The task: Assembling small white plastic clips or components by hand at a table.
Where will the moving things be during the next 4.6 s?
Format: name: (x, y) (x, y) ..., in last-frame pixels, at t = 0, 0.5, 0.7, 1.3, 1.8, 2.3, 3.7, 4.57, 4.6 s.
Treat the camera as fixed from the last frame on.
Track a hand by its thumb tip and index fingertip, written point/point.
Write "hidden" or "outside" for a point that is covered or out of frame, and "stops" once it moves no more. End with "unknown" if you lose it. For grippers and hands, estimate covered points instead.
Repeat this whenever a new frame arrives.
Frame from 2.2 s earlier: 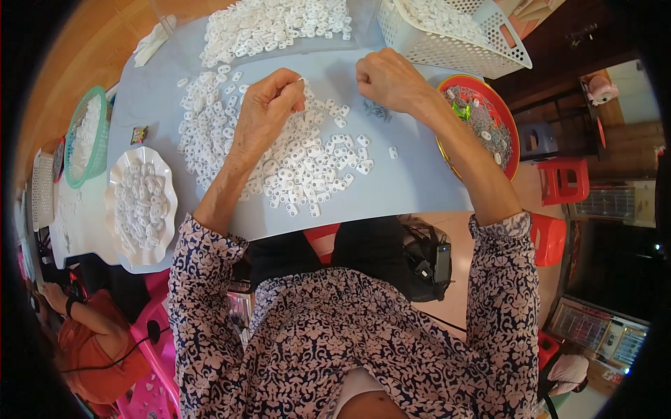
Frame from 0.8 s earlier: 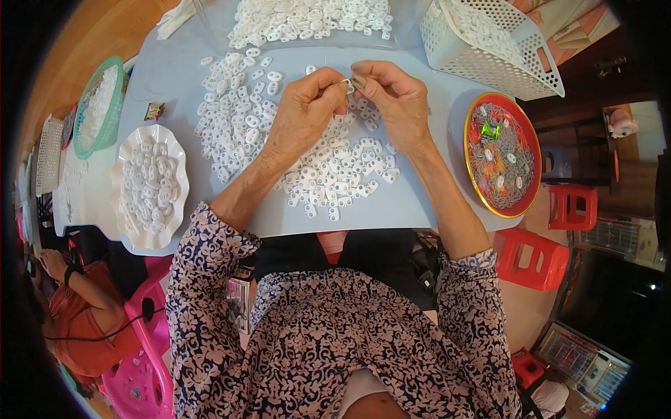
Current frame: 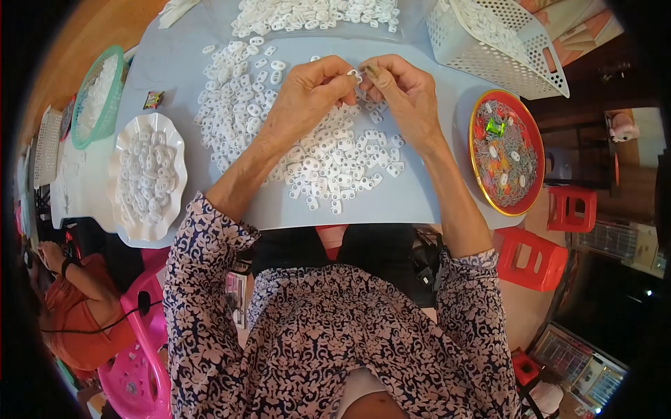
white oval clip shell: hidden hidden hidden hidden hidden (325, 69) (350, 65) stops
left hand: (354, 80)/(355, 90) (359, 82)/(360, 94) (355, 78)/(357, 90) (355, 79)/(355, 88) (300, 65)/(296, 68) (317, 75)/(317, 68) (341, 64)/(348, 81) (344, 65)/(340, 89) (343, 64)/(339, 88)
right hand: (370, 69)/(364, 76) (370, 71)/(366, 79) (372, 67)/(364, 74) (368, 72)/(365, 76) (368, 74)/(365, 75) (367, 75)/(363, 70) (363, 81)/(361, 62) (357, 84)/(356, 60) (355, 86)/(355, 61)

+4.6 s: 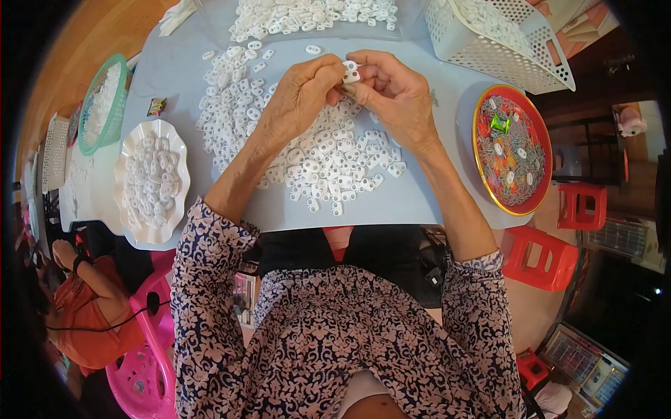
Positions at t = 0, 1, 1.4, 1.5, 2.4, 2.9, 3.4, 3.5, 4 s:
white plastic clip insert: (351, 78) (359, 82) (402, 25) outside hidden hidden hidden hidden hidden
white oval clip shell: (350, 67) (360, 80) (402, 21) outside hidden hidden hidden hidden hidden
white plastic clip insert: hidden hidden hidden hidden hidden hidden (372, 101) (372, 85) (355, 78)
left hand: (337, 66)/(336, 90) (347, 79)/(342, 101) (304, 49)/(318, 63) (279, 40)/(295, 53) (301, 45)/(313, 63) (315, 53)/(320, 73) (332, 61)/(334, 81) (337, 64)/(341, 85) (347, 71)/(355, 90)
right hand: (351, 87)/(350, 62) (355, 89)/(354, 82) (417, 29)/(411, 24) (468, 3)/outside (346, 76)/(345, 67) (387, 79)/(382, 74) (384, 103)/(385, 96) (383, 91)/(384, 84) (369, 80)/(367, 75)

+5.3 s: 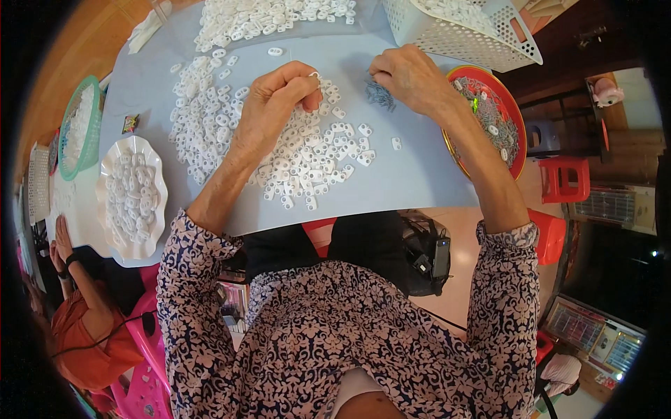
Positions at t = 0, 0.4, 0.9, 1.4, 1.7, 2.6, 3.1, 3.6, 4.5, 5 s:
right hand: (380, 74)/(379, 72) (381, 75)/(379, 73) (369, 75)/(372, 72) (330, 79)/(325, 74) (328, 82)/(323, 77) (332, 73)/(328, 63) (330, 71)/(327, 59) (329, 71)/(325, 75) (332, 69)/(329, 81) (335, 73)/(332, 79)

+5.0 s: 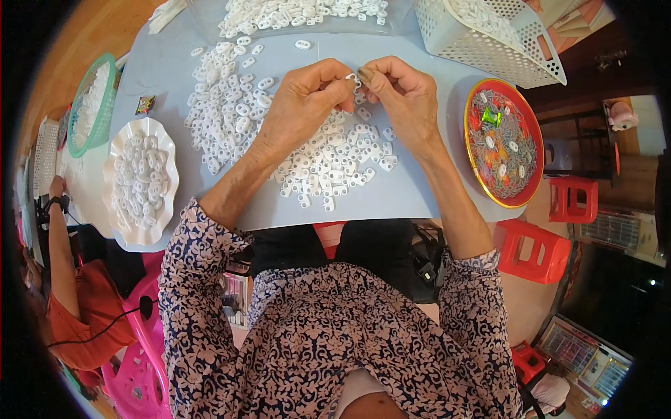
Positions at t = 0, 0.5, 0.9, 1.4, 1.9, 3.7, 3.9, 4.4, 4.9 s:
white oval clip shell: (303, 44) (303, 44) (303, 44) (329, 59) (342, 64) (350, 67) (346, 77) (352, 82) (356, 83)
left hand: (347, 85)/(354, 92) (344, 79)/(355, 84) (295, 37)/(300, 32) (324, 59)/(325, 62) (331, 61)/(338, 63) (335, 68)/(333, 91) (334, 73)/(330, 96) (338, 78)/(333, 99) (342, 77)/(339, 99)
right hand: (365, 73)/(361, 78) (361, 74)/(357, 75) (361, 74)/(358, 73) (362, 75)/(356, 68) (356, 83)/(355, 62) (354, 84)/(357, 59) (344, 94)/(348, 68) (345, 94)/(357, 80) (360, 77)/(352, 74)

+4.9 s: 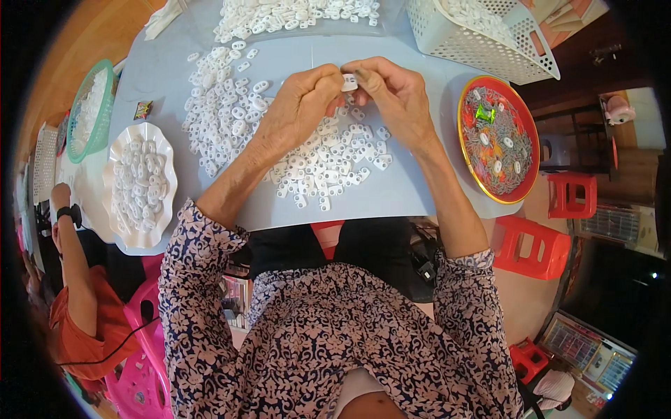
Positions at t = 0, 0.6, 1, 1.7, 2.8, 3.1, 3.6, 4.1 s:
white plastic clip insert: hidden hidden hidden hidden hidden (327, 70) (344, 69) (345, 72)
left hand: (336, 79)/(334, 101) (310, 54)/(320, 71) (312, 55)/(322, 73) (281, 47)/(284, 49) (283, 81)/(282, 81) (319, 69)/(325, 71) (340, 74)/(348, 77) (344, 78)/(345, 82)
right hand: (353, 78)/(346, 75) (479, 4)/outside (399, 65)/(398, 62) (360, 70)/(359, 62) (352, 76)/(349, 68) (354, 71)/(350, 65) (356, 67)/(355, 53) (356, 69)/(353, 69)

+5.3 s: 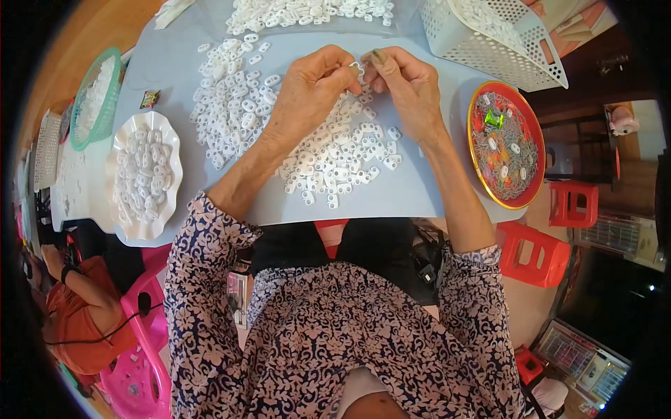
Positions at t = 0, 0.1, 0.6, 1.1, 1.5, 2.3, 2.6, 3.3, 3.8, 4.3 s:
white plastic clip insert: (358, 68) (358, 68) (356, 63) (368, 61) (352, 75) (347, 81) (350, 75) stops
white oval clip shell: hidden hidden hidden (276, 78) (320, 65) (348, 70) (353, 62) stops
left hand: (352, 74)/(355, 75) (353, 73)/(357, 77) (353, 69)/(359, 74) (264, 71)/(259, 74) (314, 66)/(315, 72) (339, 71)/(339, 78) (343, 64)/(345, 70) (343, 62)/(341, 85) (343, 67)/(336, 88) (340, 65)/(341, 84)
right hand: (371, 58)/(365, 69) (371, 61)/(365, 69) (366, 62)/(363, 67) (378, 56)/(370, 51) (361, 74)/(352, 55) (352, 87)/(344, 63) (357, 79)/(352, 56) (367, 74)/(360, 52) (364, 75)/(359, 55) (360, 79)/(353, 56)

